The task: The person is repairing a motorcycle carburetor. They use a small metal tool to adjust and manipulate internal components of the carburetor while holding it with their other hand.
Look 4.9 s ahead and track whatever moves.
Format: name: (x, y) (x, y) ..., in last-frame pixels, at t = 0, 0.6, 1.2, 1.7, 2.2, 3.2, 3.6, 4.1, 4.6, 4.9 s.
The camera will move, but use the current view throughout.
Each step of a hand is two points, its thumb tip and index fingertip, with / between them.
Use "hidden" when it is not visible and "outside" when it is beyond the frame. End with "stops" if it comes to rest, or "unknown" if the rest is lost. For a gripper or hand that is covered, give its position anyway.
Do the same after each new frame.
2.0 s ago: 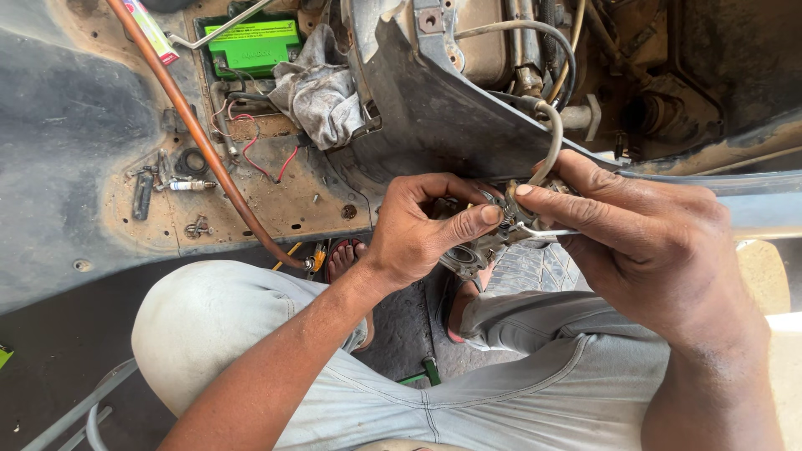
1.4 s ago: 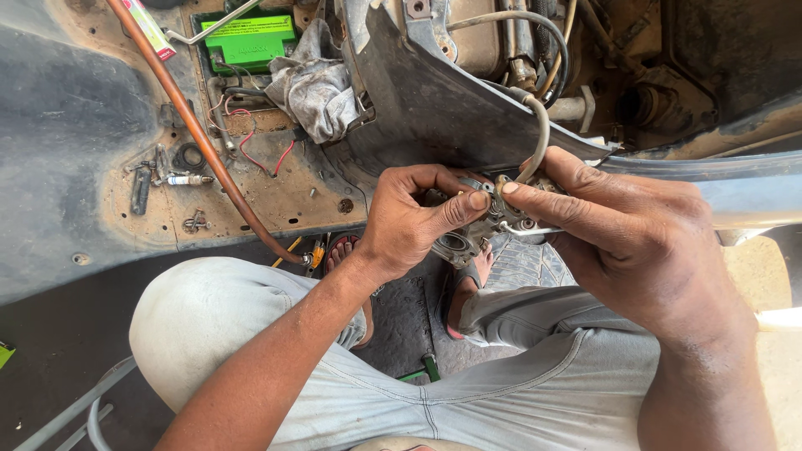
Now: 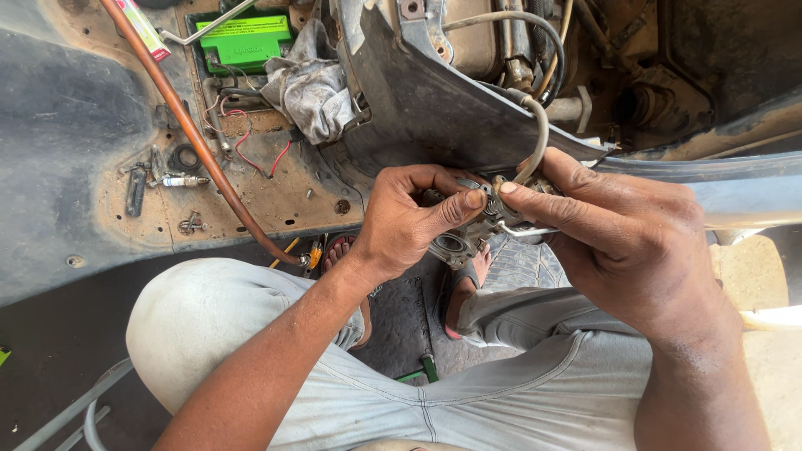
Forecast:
metal carburetor body: (471, 229) (473, 244) (469, 247) (473, 224) (422, 241) (402, 341) (432, 303) (436, 284) (432, 283) (433, 275)
thin L-shaped metal tool: (529, 232) (534, 243) (530, 241) (543, 201) (484, 222) (488, 335) (523, 285) (530, 256) (542, 260) (548, 249)
throttle slide with spring, cap and cable: (501, 192) (506, 207) (500, 211) (510, 192) (452, 210) (439, 310) (474, 264) (478, 240) (476, 243) (481, 231)
left hand: (475, 204)/(475, 201) (479, 218)/(477, 215) (476, 224)/(472, 223) (479, 201)/(478, 202) (433, 205)/(436, 224) (386, 296)/(412, 316) (422, 256)/(449, 263) (427, 234)/(450, 261) (422, 235)/(443, 241) (421, 223)/(444, 235)
right hand: (543, 222)/(508, 185) (548, 239)/(520, 198) (536, 240)/(509, 201) (534, 211)/(522, 177) (457, 234)/(454, 192) (441, 318)/(446, 298) (469, 272)/(484, 250) (471, 248)/(480, 232) (467, 248)/(476, 240) (473, 238)/(483, 226)

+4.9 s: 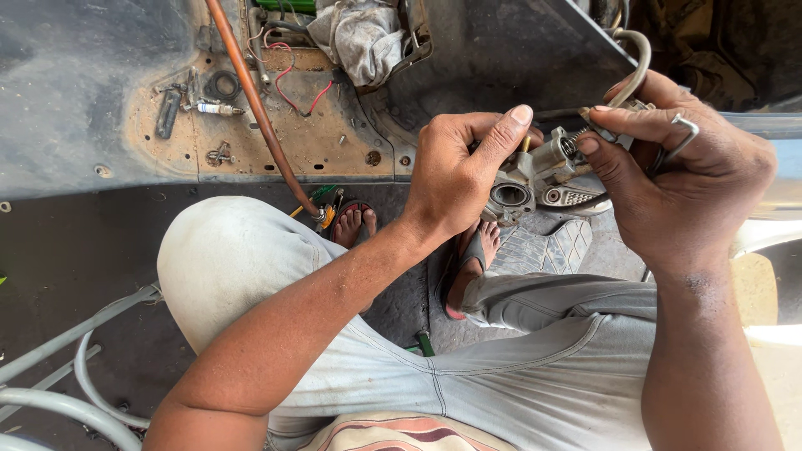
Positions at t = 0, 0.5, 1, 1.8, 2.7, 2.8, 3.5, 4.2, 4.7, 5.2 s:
metal carburetor body: (523, 182) (528, 169) (537, 172) (554, 147) (560, 137) (557, 137) (562, 141) (558, 149) (556, 155) (563, 158)
thin L-shaped metal tool: (684, 140) (691, 134) (707, 130) (693, 105) (688, 105) (706, 99) (711, 116) (705, 130) (687, 152) (692, 162)
throttle slide with spring, cap and cable: (598, 125) (607, 113) (604, 118) (633, 104) (632, 101) (641, 101) (642, 101) (635, 116) (629, 120) (638, 124)
left hand: (524, 116)/(534, 145) (526, 105)/(535, 136) (545, 121)/(541, 140) (559, 99)/(558, 122) (562, 102)/(559, 120) (558, 99)/(555, 120) (563, 102)/(558, 124) (562, 105)/(554, 131) (561, 109)/(560, 126) (569, 109)/(562, 135)
right hand: (583, 136)/(604, 116) (587, 122)/(607, 103) (602, 140)/(626, 85) (614, 138)/(628, 78) (604, 130)/(616, 77) (616, 123)/(624, 74) (615, 124)/(617, 79) (612, 131)/(609, 89) (617, 143)/(603, 94) (617, 145)/(610, 96)

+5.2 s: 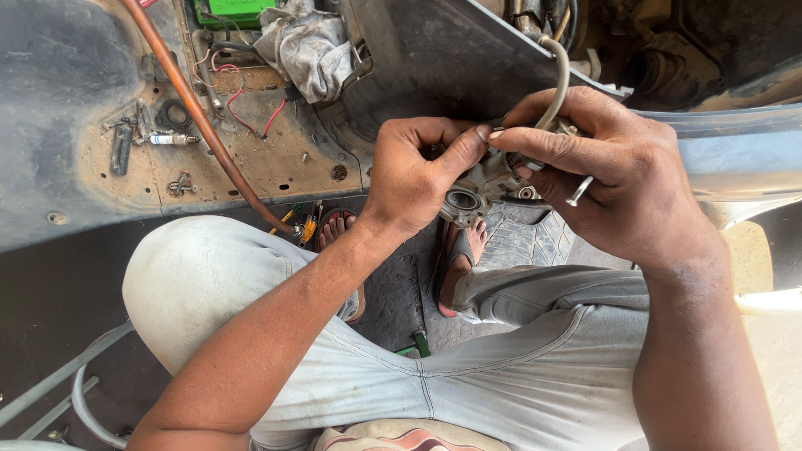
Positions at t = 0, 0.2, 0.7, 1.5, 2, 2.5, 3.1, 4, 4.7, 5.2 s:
metal carburetor body: (479, 185) (474, 187) (469, 194) (499, 176) (498, 141) (499, 112) (490, 103) (483, 100) (482, 100) (475, 126)
thin L-shaped metal tool: (580, 190) (575, 186) (589, 189) (762, 149) (700, 105) (665, 147) (644, 223) (630, 188) (627, 174) (634, 131)
throttle slide with spring, cap and cable: (531, 157) (532, 151) (526, 153) (544, 127) (535, 123) (528, 110) (521, 104) (518, 103) (516, 100) (523, 101)
left hand: (484, 136)/(484, 158) (480, 134)/(478, 167) (478, 141)/(472, 174) (499, 139)/(505, 144) (496, 128)/(497, 135) (488, 108)/(490, 114) (481, 103)/(481, 109) (475, 94)/(474, 107) (473, 93)/(471, 106) (474, 98)/(476, 117)
right hand: (521, 173)/(499, 135) (529, 166)/(500, 128) (517, 176)/(499, 135) outside/(723, 126) (643, 120)/(642, 104) (606, 132)/(621, 129) (589, 212)/(580, 193) (574, 164)/(576, 164) (555, 148)/(563, 147) (576, 126)/(599, 121)

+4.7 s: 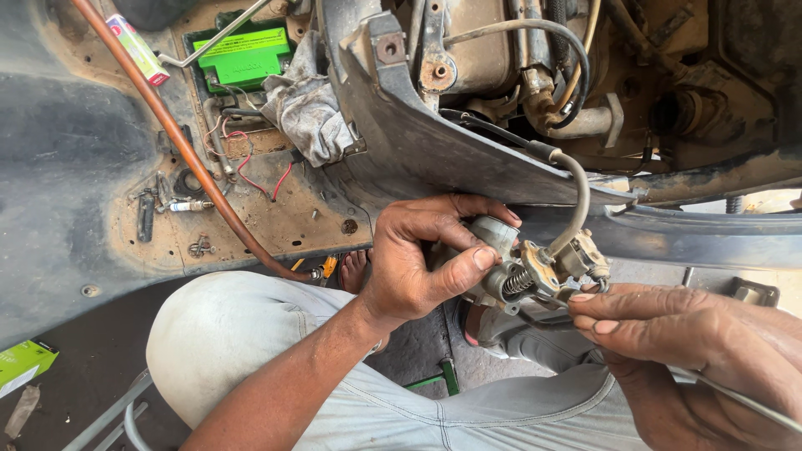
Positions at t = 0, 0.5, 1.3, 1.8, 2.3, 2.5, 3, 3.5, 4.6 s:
metal carburetor body: (499, 263) (491, 298) (510, 419) (509, 401) (474, 387) (464, 375) (468, 418) (469, 445) outside
thin L-shaped metal tool: (689, 373) (699, 366) (743, 334) (755, 326) (719, 376) (728, 394) (629, 450) outside outside
throttle slide with spring, cap and cable: (540, 268) (554, 257) (602, 279) (609, 266) (579, 261) (555, 266) (528, 274) (532, 275) (541, 324)
left hand: (487, 260)/(486, 264) (488, 273)/(492, 281) (512, 402)/(517, 370) (506, 377)/(516, 348) (464, 364)/(484, 334) (454, 364)/(473, 328) (452, 383)/(471, 351) (460, 394)/(472, 365) outside/(463, 431)
right hand: (593, 308)/(602, 317) (617, 329)/(648, 343) (686, 321)/(716, 327) (693, 317)/(735, 326) (631, 351)/(691, 365) (678, 366)/(732, 364) outside/(550, 426) outside outside/(540, 429)

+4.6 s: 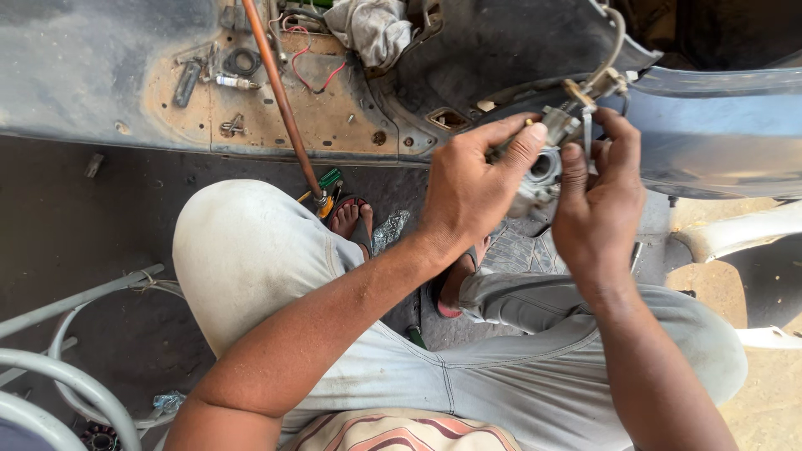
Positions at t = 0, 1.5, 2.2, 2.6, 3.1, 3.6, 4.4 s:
metal carburetor body: (541, 157) (563, 162) (528, 174) (532, 177) (538, 185) (503, 144) (429, 57)
thin L-shaped metal tool: (588, 138) (629, 125) (580, 146) (583, 154) (599, 170) (619, 196) hidden
left hand: (543, 131)/(537, 114) (577, 144)/(575, 100) (531, 162)/(541, 123) (534, 156)/(548, 117) (543, 201)/(509, 108) (514, 175)/(539, 128) (438, 86)/(448, 30)
right hand: (567, 143)/(593, 113) (610, 120)/(577, 116) (560, 141)/(537, 136) (564, 147)/(544, 140) (579, 183)/(556, 172) (586, 176)/(607, 147) (354, 121)/(365, 110)

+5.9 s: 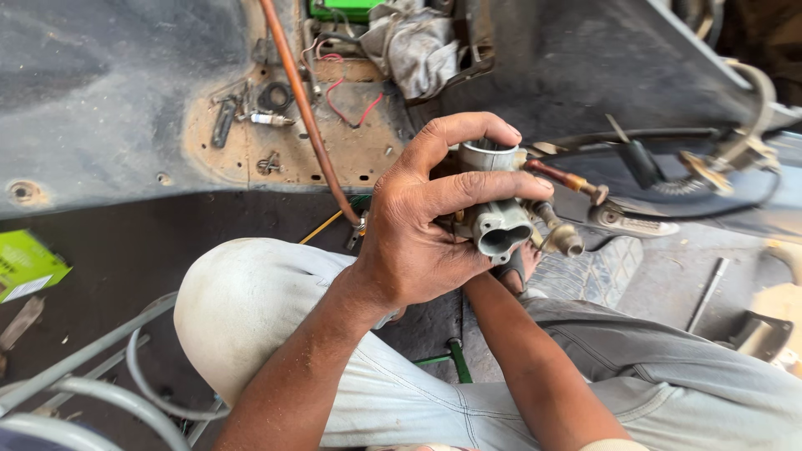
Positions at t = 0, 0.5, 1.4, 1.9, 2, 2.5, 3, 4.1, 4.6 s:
metal carburetor body: (499, 210) (547, 303) (591, 261) (627, 295) (628, 293) (623, 317) (624, 343) (628, 341) (631, 328)
thin L-shaped metal tool: hidden hidden (791, 259) (746, 264) (761, 258) (767, 262) outside (788, 278) (763, 266)
left hand: (536, 254)/(538, 189) (593, 342)/(598, 301) (604, 284)/(655, 163) (622, 323)/(691, 214) (622, 321)/(683, 220) (606, 348)/(667, 218) (619, 392)/(682, 233) (625, 397)/(689, 230) (626, 378)/(677, 217)
right hand: (403, 193)/(409, 193) (447, 300)/(448, 300) (720, 282)/(710, 279) (666, 257)/(683, 234) (663, 256)/(675, 241) (681, 255)/(681, 264) (731, 250)/(708, 261) (688, 262)/(675, 252) (660, 254)/(663, 250)

